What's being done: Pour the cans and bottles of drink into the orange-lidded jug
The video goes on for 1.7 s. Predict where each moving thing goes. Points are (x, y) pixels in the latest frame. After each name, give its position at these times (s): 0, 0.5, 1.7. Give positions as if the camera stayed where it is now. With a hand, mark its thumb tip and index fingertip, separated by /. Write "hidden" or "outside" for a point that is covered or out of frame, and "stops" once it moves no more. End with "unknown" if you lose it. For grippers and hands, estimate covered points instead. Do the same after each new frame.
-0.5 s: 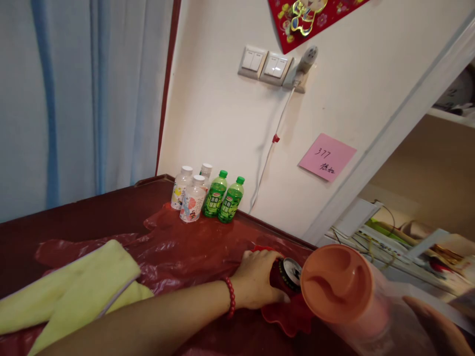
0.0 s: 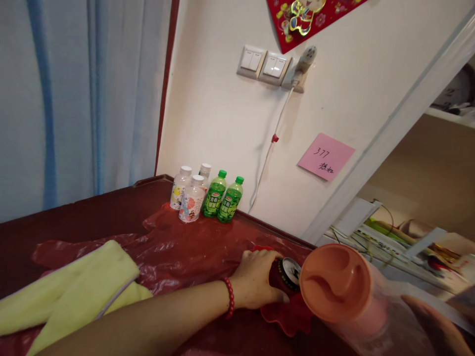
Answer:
clear plastic jug with orange lid: hidden (368, 313) (399, 284)
left hand: (291, 309)/(287, 262) (285, 301)/(285, 259) (286, 277)/(280, 248)

